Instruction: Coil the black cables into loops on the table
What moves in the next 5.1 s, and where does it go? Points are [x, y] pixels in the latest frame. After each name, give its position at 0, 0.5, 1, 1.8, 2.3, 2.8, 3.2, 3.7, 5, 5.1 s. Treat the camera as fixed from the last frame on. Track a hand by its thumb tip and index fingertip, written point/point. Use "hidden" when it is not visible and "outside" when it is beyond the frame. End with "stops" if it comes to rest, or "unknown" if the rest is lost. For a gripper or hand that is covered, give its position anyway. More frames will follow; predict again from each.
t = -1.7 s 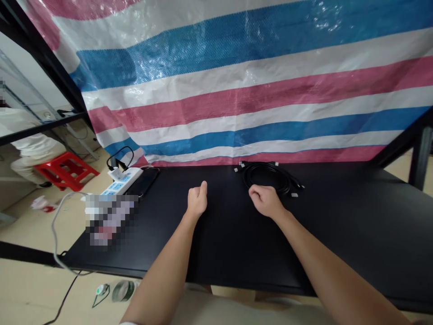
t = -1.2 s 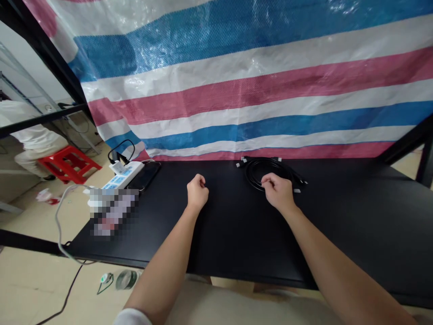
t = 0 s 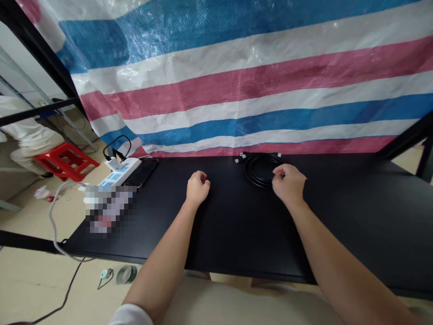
black cable: [267, 170] [270, 169] [278, 164] [233, 163] [230, 163] [234, 166] [231, 163] [233, 163] [247, 163] [242, 166]
left hand: [204, 183]/[207, 180] [205, 182]/[207, 180] [212, 176]/[213, 171] [173, 156]/[182, 175] [168, 165]/[175, 172] [173, 163]/[179, 171] [159, 169]/[163, 177] [173, 161]/[176, 170] [205, 163]/[201, 177] [209, 165]/[205, 180]
right hand: [274, 177]/[271, 174] [287, 166]/[291, 170] [305, 157]/[305, 158] [317, 157]/[302, 158] [279, 169]/[282, 166] [286, 171]/[288, 171] [318, 154]/[313, 167] [277, 166]/[279, 163] [301, 158]/[276, 173] [281, 169]/[267, 174]

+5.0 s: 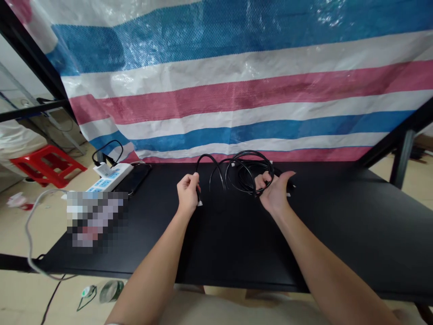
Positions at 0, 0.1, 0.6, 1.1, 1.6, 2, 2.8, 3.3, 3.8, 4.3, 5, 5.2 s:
black cable: [242, 171] [237, 174] [236, 189] [226, 185] [210, 183] [204, 175] [208, 173] stops
black cable: hidden hidden [261, 178] [261, 178] [261, 178] [261, 178] [261, 178] [261, 178] [264, 173] [268, 171] [242, 163] [242, 163]
left hand: [200, 170]/[197, 185] [205, 173]/[200, 188] [226, 187]/[219, 186] [213, 179]/[209, 179] [199, 183]/[193, 174] [205, 190]/[207, 185] [201, 185]/[194, 177] [210, 189]/[211, 183] [206, 184]/[204, 174] [234, 192]/[228, 176] [184, 164]/[185, 177] [183, 164]/[184, 177]
right hand: [293, 168]/[269, 181] [275, 179]/[261, 182] [251, 174]/[256, 184] [238, 184]/[238, 178] [223, 178]/[225, 182] [217, 171]/[223, 169] [273, 172]/[270, 173] [275, 175]/[277, 173] [281, 171]/[278, 173] [283, 166]/[277, 166] [282, 176]/[281, 175] [280, 178]/[279, 178]

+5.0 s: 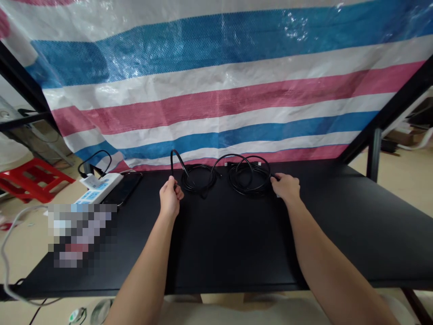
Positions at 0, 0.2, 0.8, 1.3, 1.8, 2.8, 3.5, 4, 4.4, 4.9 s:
black cable: [227, 169] [227, 168] [224, 170] [228, 174] [232, 170] [219, 190] [210, 192] [197, 179] [195, 180] [198, 179]
left hand: [173, 171]/[175, 185] [173, 172]/[174, 184] [154, 175]/[160, 182] [180, 176]/[181, 186] [188, 177]/[187, 188] [199, 178]/[195, 190] [194, 183]/[191, 181] [187, 189]/[180, 178] [198, 194]/[200, 188] [196, 194]/[203, 187]
right hand: [270, 178]/[269, 176] [268, 179]/[268, 180] [302, 159]/[296, 166] [252, 169]/[262, 172] [237, 185]/[254, 175] [225, 183]/[236, 189] [224, 187]/[227, 195] [207, 174]/[210, 177] [206, 173]/[212, 174] [237, 172]/[240, 175]

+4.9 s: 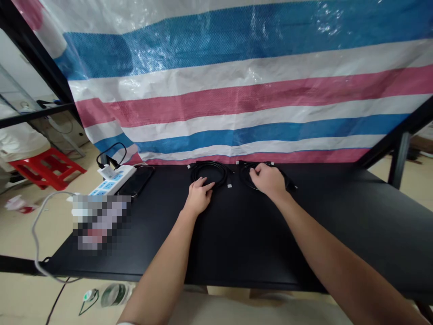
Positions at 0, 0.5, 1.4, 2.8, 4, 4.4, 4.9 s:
black cable: [262, 178] [262, 178] [264, 173] [243, 168] [247, 173] [242, 177] [236, 188]
left hand: [208, 190]/[214, 183] [210, 189]/[217, 187] [233, 194]/[227, 175] [159, 166]/[168, 181] [204, 175]/[202, 176] [207, 178]/[204, 188] [206, 175]/[205, 186]
right hand: [251, 170]/[253, 173] [279, 177]/[285, 174] [291, 168]/[287, 168] [327, 165]/[319, 170] unknown

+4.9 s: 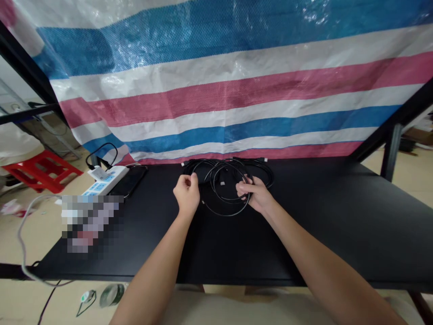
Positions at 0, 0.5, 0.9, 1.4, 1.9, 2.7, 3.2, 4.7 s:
black cable: [226, 186] [234, 187] [219, 183] [212, 183] [198, 170] [202, 171] stops
left hand: [195, 174]/[194, 185] [227, 194]/[221, 189] [204, 176]/[202, 179] [202, 177]/[195, 177] [190, 179]/[180, 169] [202, 187]/[210, 180] [203, 187]/[212, 182] [221, 186]/[221, 176]
right hand: [236, 184]/[250, 185] [247, 173]/[257, 184] [227, 182]/[233, 182] [227, 182]/[229, 190] [212, 166]/[215, 170] [217, 174]/[215, 169] [251, 170]/[249, 171] [272, 166]/[274, 166]

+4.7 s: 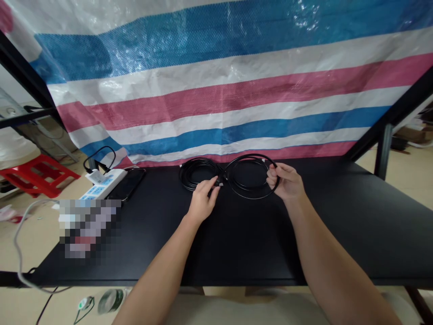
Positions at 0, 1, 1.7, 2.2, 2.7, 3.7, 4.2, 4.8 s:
black cable: [251, 176] [228, 180] [237, 181] [232, 172] [237, 175] [227, 190] [221, 186] [221, 196]
left hand: [219, 188]/[220, 177] [202, 176]/[200, 181] [186, 173]/[184, 181] [158, 171]/[162, 179] [205, 181]/[200, 191] [205, 178]/[198, 188] [206, 182]/[201, 174] [210, 185]/[202, 192]
right hand: [269, 166]/[271, 166] [266, 171]/[266, 166] [273, 172]/[275, 168] [290, 161]/[296, 167] [267, 161]/[269, 172] [256, 165]/[249, 185] [232, 179]/[236, 178] [228, 184]/[240, 194]

